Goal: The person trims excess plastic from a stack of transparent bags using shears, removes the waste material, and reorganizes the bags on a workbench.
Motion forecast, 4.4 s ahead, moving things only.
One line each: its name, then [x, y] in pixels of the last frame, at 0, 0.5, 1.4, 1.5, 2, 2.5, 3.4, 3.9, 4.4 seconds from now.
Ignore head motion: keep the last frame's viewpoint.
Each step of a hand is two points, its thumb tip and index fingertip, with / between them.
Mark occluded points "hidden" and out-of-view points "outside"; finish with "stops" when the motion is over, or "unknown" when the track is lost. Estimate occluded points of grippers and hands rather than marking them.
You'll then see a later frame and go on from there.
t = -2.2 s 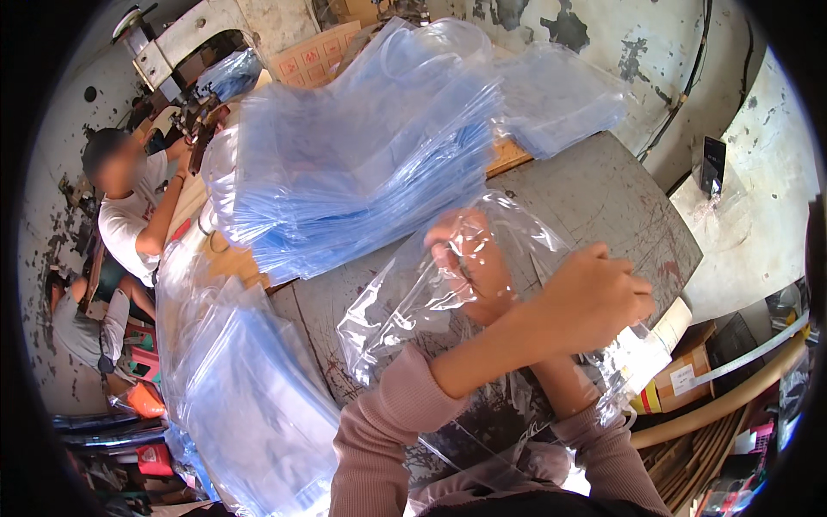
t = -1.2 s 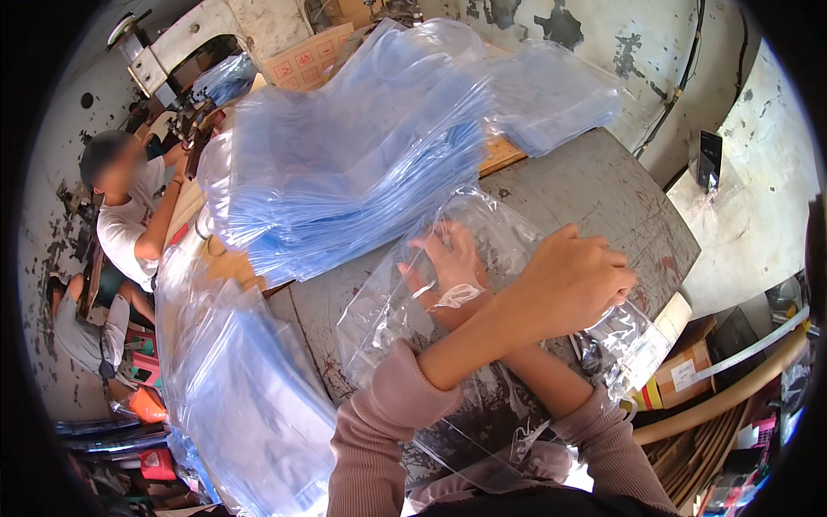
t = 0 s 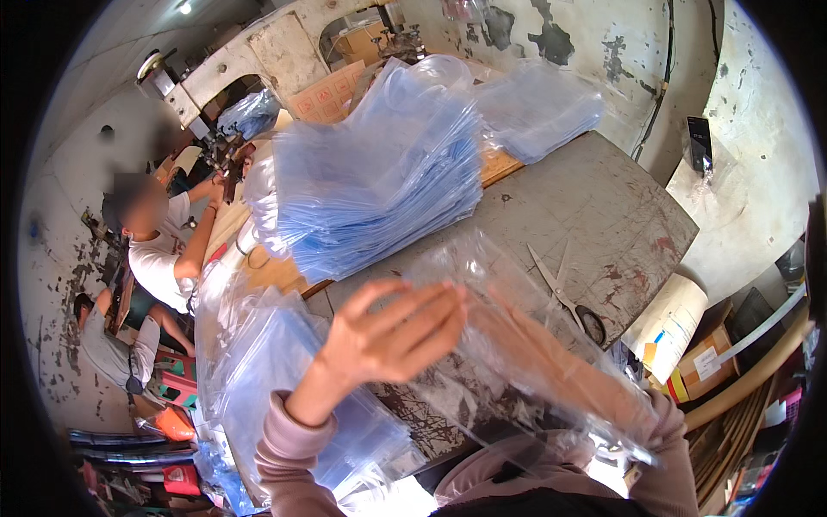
clear plastic bag: [523, 349] [504, 393] [486, 394] [481, 392] [502, 410] [501, 419] [519, 408] [521, 409] [531, 415]
left hand: [435, 321]/[452, 315] [450, 404]/[453, 413] [477, 424]/[480, 432] [476, 426]/[477, 432] [476, 439]/[474, 434] [497, 453]/[501, 453] [502, 443]/[518, 440] [475, 407]/[475, 381] [466, 397]/[482, 395]
right hand: [484, 310]/[452, 304] [659, 396]/[657, 386] [521, 406]/[531, 378] [523, 396]/[534, 369] [509, 383]/[525, 349] [496, 425]/[515, 395] [493, 359]/[502, 346] [511, 384]/[521, 355] [517, 395]/[517, 368]

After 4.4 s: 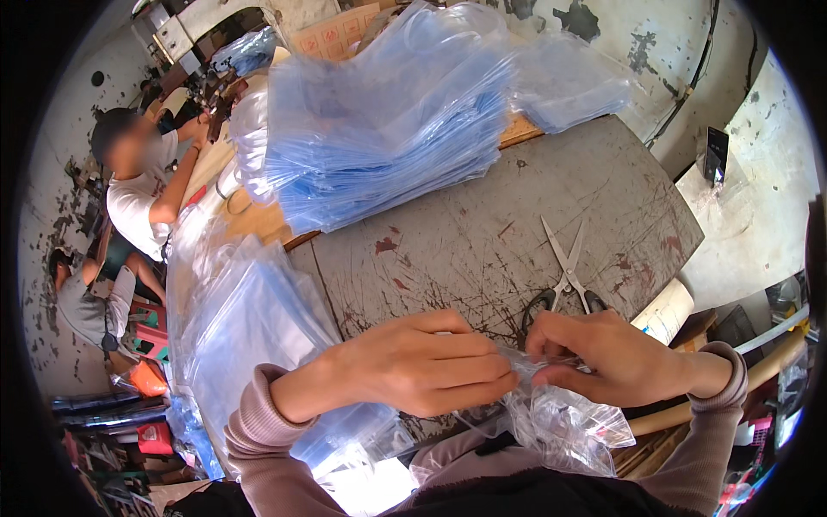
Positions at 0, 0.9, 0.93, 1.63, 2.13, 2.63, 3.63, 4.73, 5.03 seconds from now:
clear plastic bag: [553, 407] [545, 398] [545, 396] [525, 366] [519, 363] [521, 363] [508, 358] [502, 352] [513, 343]
left hand: [481, 381]/[501, 381] [481, 400]/[486, 381] [481, 398]/[485, 380] [471, 349]/[488, 328] [450, 343]/[462, 336] [484, 356]/[497, 341] [480, 393]/[517, 344] [492, 329]/[493, 291] [481, 298]/[489, 261]
right hand: [537, 383]/[542, 353] [539, 387]/[541, 341] [541, 392]/[538, 344] [557, 360]/[575, 299] [610, 382]/[558, 370] [587, 364]/[526, 349] [565, 387]/[536, 345] [552, 384]/[511, 331] [594, 348]/[560, 319]

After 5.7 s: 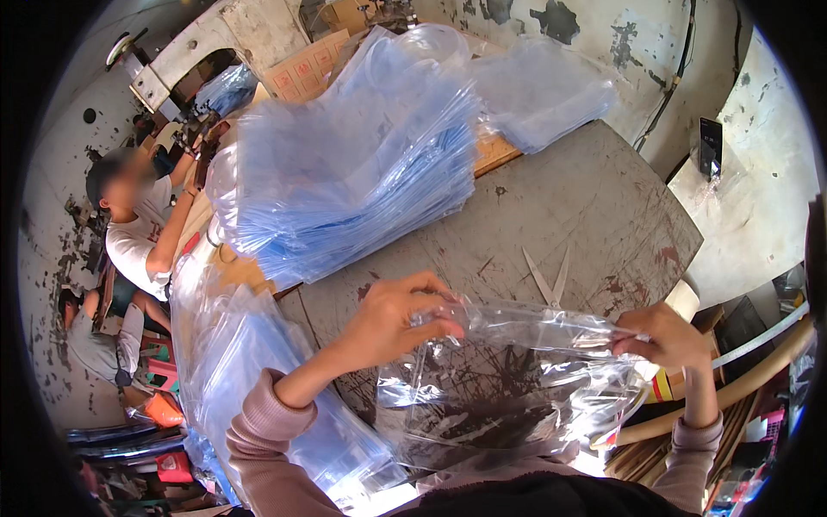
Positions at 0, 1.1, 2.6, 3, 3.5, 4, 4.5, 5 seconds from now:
clear plastic bag: [510, 377] [503, 385] [505, 429] [513, 429] [517, 426] [515, 430] [506, 416] [498, 408]
left hand: [453, 338]/[453, 317] [477, 327]/[475, 321] [482, 430]/[470, 421] [476, 413]/[486, 431] [469, 412]/[489, 430] [473, 415]/[485, 423] [470, 401]/[489, 408] [464, 390]/[476, 390]
right hand: [614, 356]/[616, 346] [520, 336]/[526, 335] [545, 400]/[516, 402] [553, 387]/[515, 399] [541, 382]/[503, 394] [488, 404]/[494, 380] [487, 378]/[493, 362] [483, 374]/[487, 352]

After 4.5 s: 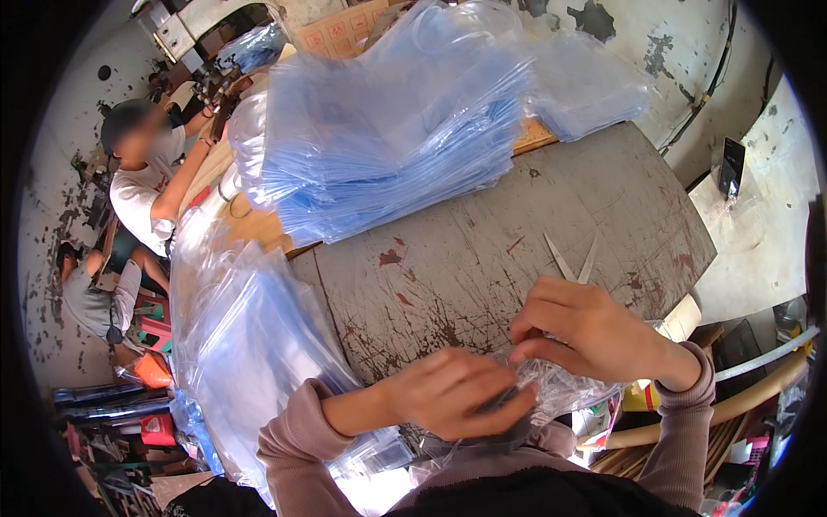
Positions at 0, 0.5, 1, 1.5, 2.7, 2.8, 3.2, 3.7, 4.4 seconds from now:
clear plastic bag: [536, 398] [528, 389] [529, 377] [534, 380] [530, 387] [531, 383] [541, 375] [546, 370] [518, 390]
left hand: [497, 381]/[518, 389] [489, 369]/[506, 369] [487, 347]/[503, 351] [491, 375]/[514, 367] [485, 343]/[479, 334] [492, 333]/[484, 322] [494, 342]/[496, 302] [478, 336]/[478, 327] [499, 360]/[495, 329]
right hand: [521, 356]/[529, 340] [517, 351]/[524, 328] [513, 334]/[525, 308] [521, 350]/[538, 333] [519, 323]/[519, 306] [516, 331]/[514, 303] [549, 334]/[545, 295] [565, 303]/[551, 296] [522, 359]/[529, 329]

